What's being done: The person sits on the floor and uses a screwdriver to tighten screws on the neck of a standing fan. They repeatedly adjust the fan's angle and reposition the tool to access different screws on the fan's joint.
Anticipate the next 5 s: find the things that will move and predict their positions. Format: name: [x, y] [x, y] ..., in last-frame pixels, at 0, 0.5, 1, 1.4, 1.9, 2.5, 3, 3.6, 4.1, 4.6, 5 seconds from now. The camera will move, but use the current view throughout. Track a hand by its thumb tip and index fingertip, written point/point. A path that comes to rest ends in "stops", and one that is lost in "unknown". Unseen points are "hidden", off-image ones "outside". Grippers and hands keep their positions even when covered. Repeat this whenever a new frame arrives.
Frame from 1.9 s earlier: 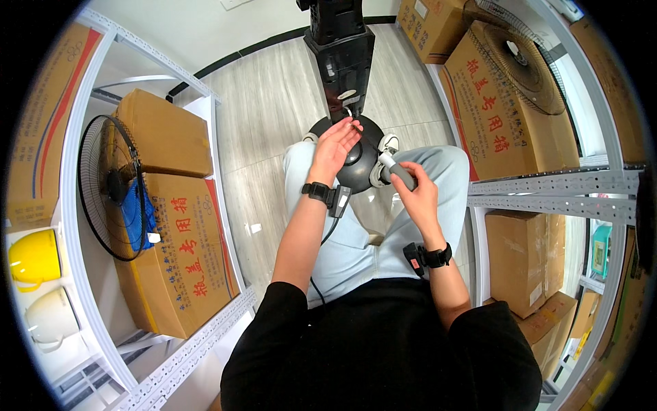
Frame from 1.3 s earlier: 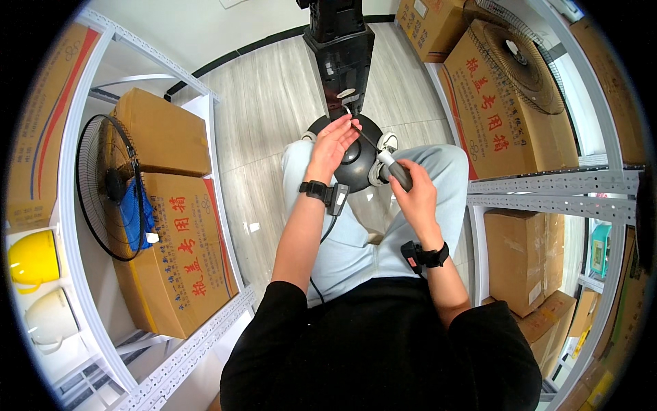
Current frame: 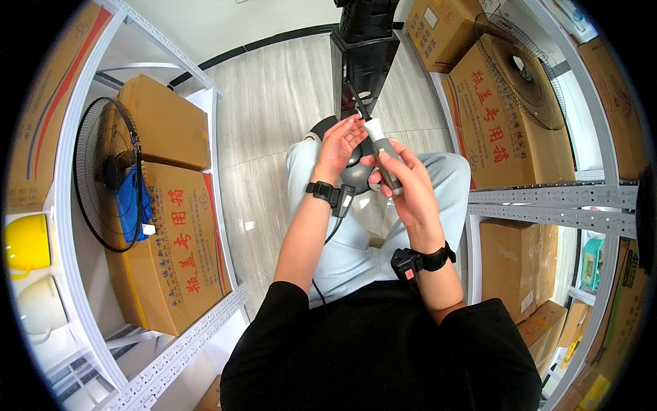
gray and white screwdriver: [377, 136] [376, 135] [376, 136] [377, 136] [375, 136] [375, 136] [375, 136] [380, 138] [389, 168] [392, 168] [400, 158]
left hand: [350, 120]/[357, 117] [351, 127]/[354, 119] [351, 127]/[357, 122] [350, 126]/[355, 121] [350, 125]/[355, 122] [349, 124]/[354, 123] [345, 120]/[353, 126] [344, 121]/[349, 120] [348, 120]/[355, 120] [351, 122]/[358, 122] [353, 93]/[362, 96]
right hand: [385, 154]/[380, 142] [389, 150]/[375, 145] [391, 145]/[374, 144] [386, 148]/[379, 141] [378, 151]/[383, 141] [379, 153]/[378, 142] [387, 150]/[381, 140] [389, 155]/[385, 143] [393, 185]/[397, 171] [396, 187]/[402, 171] [405, 184]/[415, 162]

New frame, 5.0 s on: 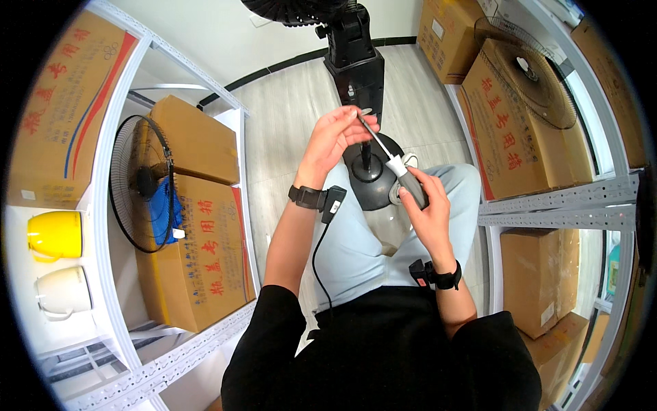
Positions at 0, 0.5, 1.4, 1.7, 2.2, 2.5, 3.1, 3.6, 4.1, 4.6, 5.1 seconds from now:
gray and white screwdriver: [397, 167] [397, 132] [380, 118] [381, 114] [381, 115] [383, 115] [383, 116] [381, 115] stops
left hand: [352, 111]/[361, 113] [340, 68]/[354, 65] [345, 78]/[355, 72] stops
right hand: [404, 191]/[412, 170] [403, 161]/[418, 139] [387, 150]/[404, 124] [384, 150]/[403, 125] [380, 148]/[401, 121] [386, 149]/[406, 121] [388, 147]/[406, 120] [385, 146]/[405, 119] stops

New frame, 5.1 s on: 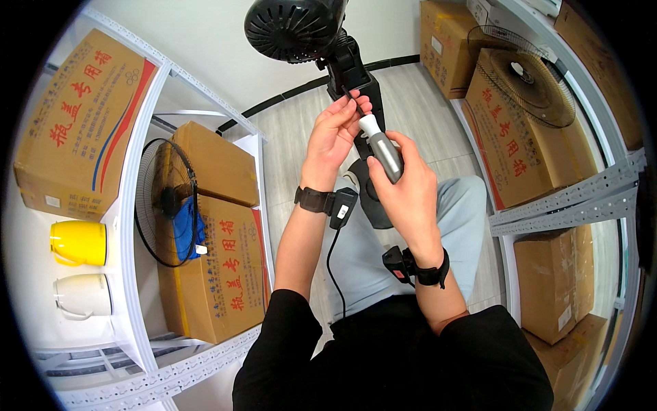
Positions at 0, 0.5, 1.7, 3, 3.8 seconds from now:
gray and white screwdriver: [373, 132] [372, 132] [370, 132] [377, 132] [393, 200]
black standing fan: [357, 95] [355, 95] [353, 96] [355, 98] [358, 114]
left hand: [348, 100]/[356, 92] [347, 101]/[353, 93] [343, 102]/[349, 94] [347, 103]/[356, 94] [380, 176]/[383, 175]
right hand: [376, 161]/[392, 134] [375, 160]/[391, 136] [374, 161]/[390, 134] [380, 160]/[394, 134] [392, 212]/[398, 204]

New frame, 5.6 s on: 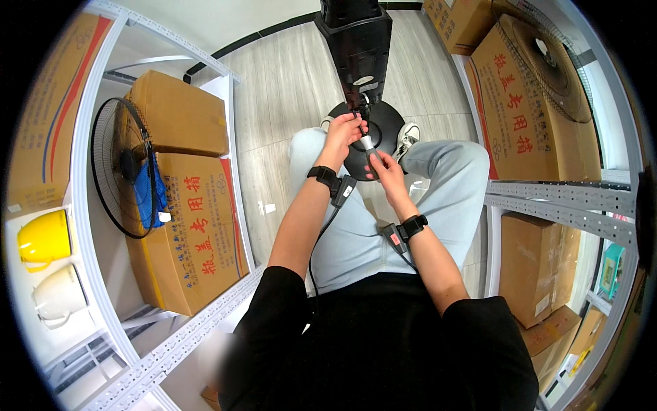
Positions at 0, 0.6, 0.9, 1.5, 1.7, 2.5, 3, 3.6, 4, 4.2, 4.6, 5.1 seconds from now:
gray and white screwdriver: [369, 146] [397, 147] [398, 142] [397, 137] [396, 136] [412, 147] [414, 136] [408, 129] stops
left hand: [360, 118]/[360, 116] [386, 119]/[388, 117] [386, 115]/[388, 112] [384, 109]/[386, 107] [383, 109]/[385, 106] [395, 114]/[403, 110] [394, 104]/[402, 97] [387, 97]/[395, 89] stops
right hand: [371, 156]/[370, 152] [394, 159]/[399, 154] [397, 154]/[404, 148] [402, 145]/[402, 142] [399, 148]/[403, 141] [410, 166]/[418, 152] [412, 155]/[424, 139] [415, 140]/[415, 136] [414, 140]/[414, 133] [415, 138]/[410, 132] [420, 139]/[407, 139] [417, 138]/[404, 142]

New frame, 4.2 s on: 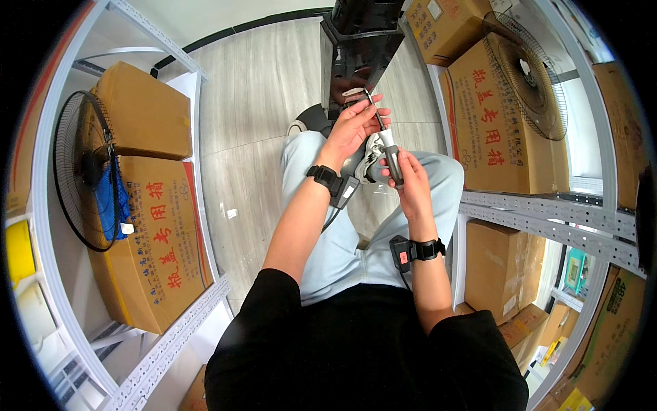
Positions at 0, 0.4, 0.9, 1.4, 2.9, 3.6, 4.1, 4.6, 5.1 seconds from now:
gray and white screwdriver: [388, 142] [387, 143] [386, 143] [376, 165] [356, 149] [383, 153] [372, 137] stops
left hand: [370, 106]/[380, 97] [371, 107]/[379, 97] [371, 109]/[380, 99] [361, 131]/[369, 125] [342, 115]/[352, 106] [358, 106]/[373, 95] [348, 92]/[362, 81] [350, 93]/[359, 82] [348, 92]/[353, 82]
right hand: [398, 153]/[392, 146] [402, 153]/[388, 153] [399, 152]/[385, 156] [380, 179]/[375, 172] [360, 166]/[361, 157] [379, 179]/[395, 156] [374, 169]/[385, 143] [376, 164]/[391, 139] [378, 160]/[382, 144]

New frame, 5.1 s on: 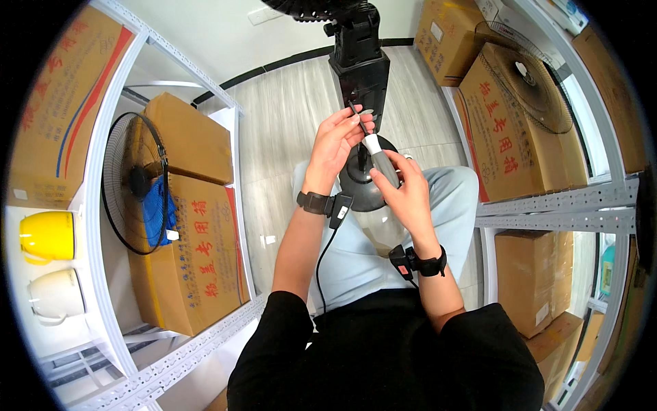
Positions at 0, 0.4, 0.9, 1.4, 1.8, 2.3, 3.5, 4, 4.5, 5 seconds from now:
gray and white screwdriver: [374, 148] [372, 148] [369, 145] [369, 144] [378, 161] [408, 140] [405, 137] [398, 137] stops
left hand: [354, 115]/[359, 107] [350, 115]/[354, 108] [347, 113]/[349, 107] [346, 112]/[347, 107] [358, 124]/[357, 120] [383, 104]/[383, 101] [376, 101]/[379, 95] stops
right hand: [381, 166]/[386, 155] [377, 166]/[377, 154] [388, 156]/[372, 152] [374, 166]/[375, 153] [382, 186]/[390, 165] [410, 167]/[421, 146] [406, 161]/[416, 142] [405, 155]/[418, 141] [409, 151]/[414, 143] [411, 149]/[409, 144]

